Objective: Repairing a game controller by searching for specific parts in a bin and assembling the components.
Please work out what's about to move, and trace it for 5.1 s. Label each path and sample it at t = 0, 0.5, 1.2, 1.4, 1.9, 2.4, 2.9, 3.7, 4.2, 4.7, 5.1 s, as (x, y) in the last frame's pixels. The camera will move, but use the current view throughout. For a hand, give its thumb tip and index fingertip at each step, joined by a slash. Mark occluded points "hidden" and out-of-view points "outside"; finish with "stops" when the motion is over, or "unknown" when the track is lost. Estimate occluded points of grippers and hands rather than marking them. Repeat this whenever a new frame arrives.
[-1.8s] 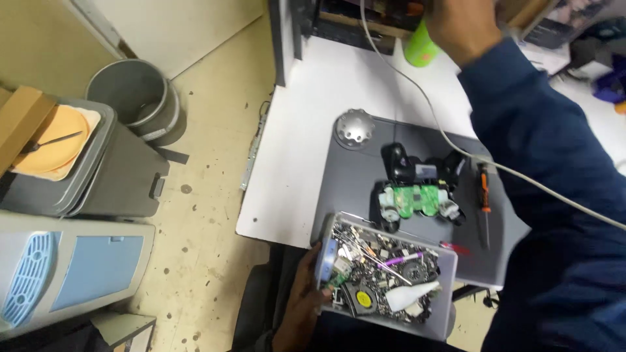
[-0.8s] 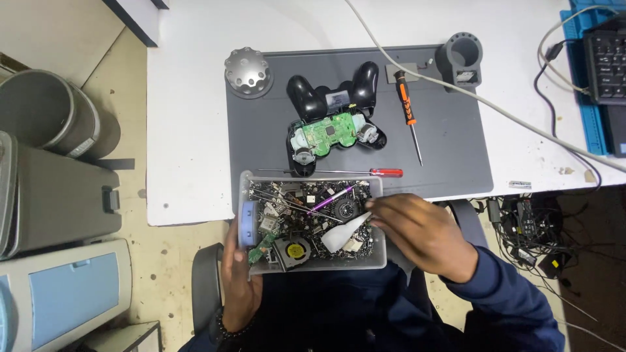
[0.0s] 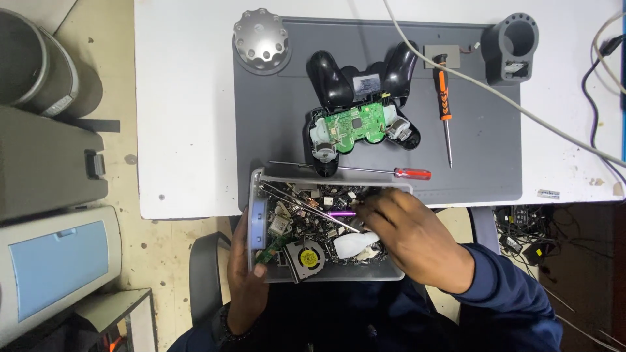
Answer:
round black fan impeller: (376, 226) (390, 240) (371, 247) (381, 237) (391, 231) (384, 220) (386, 217) (384, 220) (384, 221) (384, 220) (387, 210)
left hand: (258, 262)/(246, 211) (246, 266)/(251, 206) (232, 274)/(252, 208) (230, 274)/(253, 208) (228, 271)/(246, 222) stops
right hand: (387, 232)/(358, 212) (406, 266)/(399, 253) (376, 256)/(371, 245) (380, 237)/(365, 231) (396, 234)/(368, 225) (395, 226)/(365, 209) (389, 222)/(366, 209) (384, 225)/(362, 219) (389, 229)/(364, 215) (382, 227)/(365, 214) (391, 228)/(372, 194)

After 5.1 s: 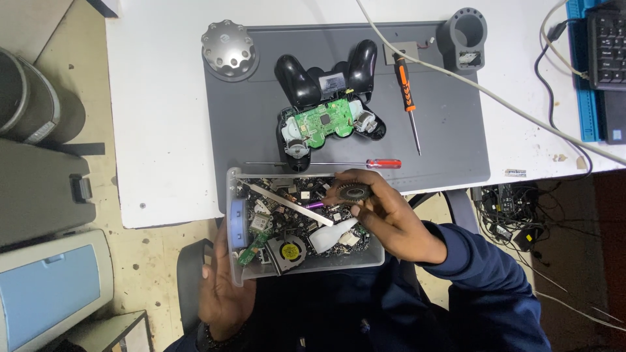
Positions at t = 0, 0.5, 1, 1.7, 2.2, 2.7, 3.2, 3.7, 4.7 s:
round black fan impeller: (353, 192) (353, 204) (351, 202) (349, 195) (350, 198) (349, 216) (346, 231) (304, 191) (238, 128)
left hand: (206, 265)/(229, 217) (205, 262)/(230, 216) (204, 263)/(230, 214) (206, 263)/(230, 216) (206, 263)/(230, 213) (206, 263)/(232, 213) (228, 262)/(221, 208) (248, 258)/(222, 212) (241, 260)/(226, 213)
right hand: (359, 209)/(337, 178) (357, 202)/(340, 174) (355, 207)/(337, 182) (354, 213)/(341, 172) (352, 208)/(345, 166) (346, 219)/(338, 210) (350, 232)/(354, 223) (311, 216)/(295, 206) (285, 145)/(244, 120)

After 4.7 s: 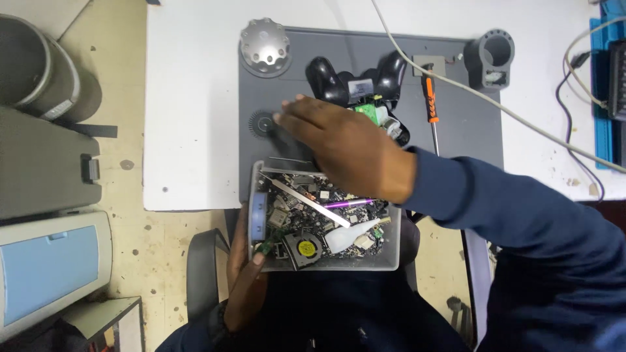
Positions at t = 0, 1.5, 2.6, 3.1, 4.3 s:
purple precision screwdriver: (347, 203) (350, 200) (304, 201) stops
left hand: (260, 252)/(245, 206) (253, 247)/(246, 209) (247, 250)/(239, 212) (247, 250)/(240, 211) (252, 243)/(244, 206)
right hand: (314, 144)/(279, 115) (375, 200)/(369, 205) (344, 198)/(359, 195) (377, 226)/(354, 221) (374, 246)/(345, 243)

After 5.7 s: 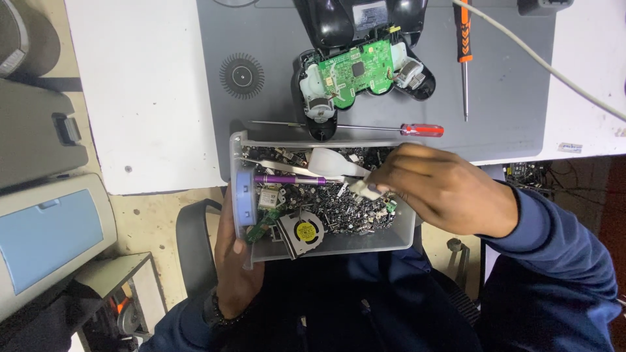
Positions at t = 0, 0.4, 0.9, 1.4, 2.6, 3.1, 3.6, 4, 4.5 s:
laptop fan housing with yellow sticker: (303, 233) (303, 233) (310, 236) (355, 203) hidden (332, 221) (374, 235) (368, 236) (389, 228)
small white squeeze bottle: (333, 163) (333, 163) (333, 163) (333, 163) (333, 163) (333, 163) (333, 163) (333, 163) (332, 181)
metal tweezers: (291, 169) (291, 169) (291, 169) (291, 169) (291, 169) (291, 169) (291, 169) (305, 181) (304, 193)
small green circuit board strip: (264, 224) (264, 224) (264, 224) (264, 224) (275, 231) (305, 232) stops
small silver port connector: (367, 190) (298, 182) (284, 241) stops
left hand: (239, 235)/(241, 178) (239, 241)/(236, 186) (232, 245)/(236, 185) (236, 244)/(239, 183) (228, 245)/(235, 186) stops
right hand: (390, 187)/(372, 181) (356, 182)/(327, 170) (332, 245)/(298, 251) (359, 220)/(342, 195) (345, 243)/(293, 211) (334, 226)/(273, 168) (368, 229)/(302, 187) (360, 227)/(300, 177) (379, 218)/(333, 167)

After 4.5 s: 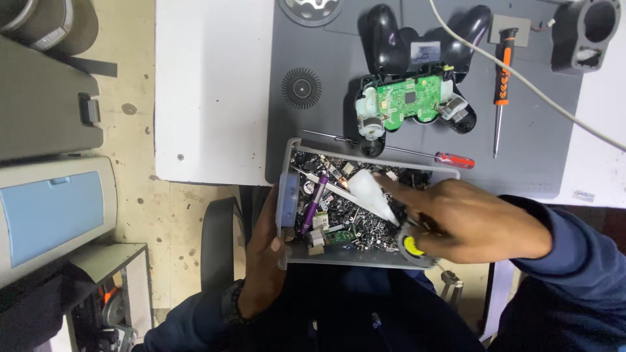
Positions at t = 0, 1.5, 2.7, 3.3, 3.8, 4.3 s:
clear plastic parts bin: (368, 207) (366, 209) (353, 210) stops
laptop fan housing with yellow sticker: (416, 244) (432, 251) (416, 238) hidden hidden (480, 216)
small white squeeze bottle: (370, 193) (368, 219) (368, 219) (368, 219) (363, 216) (370, 212)
right hand: (410, 233)/(372, 179) (433, 246)/(392, 206) (407, 243)/(386, 205) (449, 246)/(413, 217) (413, 220)/(375, 192) (476, 213)/(451, 186)

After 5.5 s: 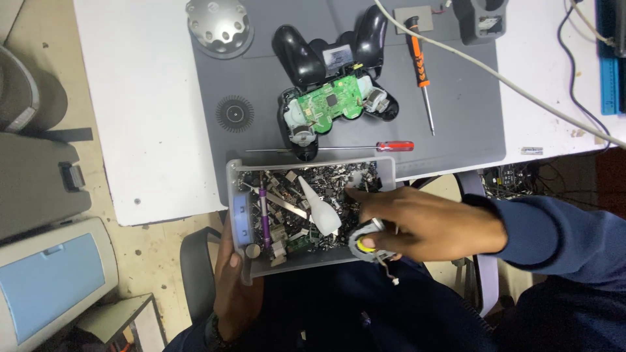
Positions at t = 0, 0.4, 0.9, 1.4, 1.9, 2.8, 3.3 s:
laptop fan housing with yellow sticker: (369, 242) (445, 213) (385, 221) (391, 246) (413, 195) (366, 167) (373, 158)
right hand: (369, 244)/(361, 227) (440, 220)/(413, 206) (386, 225)/(387, 217) (386, 243)/(367, 236) (414, 196)/(377, 184) (381, 186)/(359, 142) (394, 151)/(384, 137)

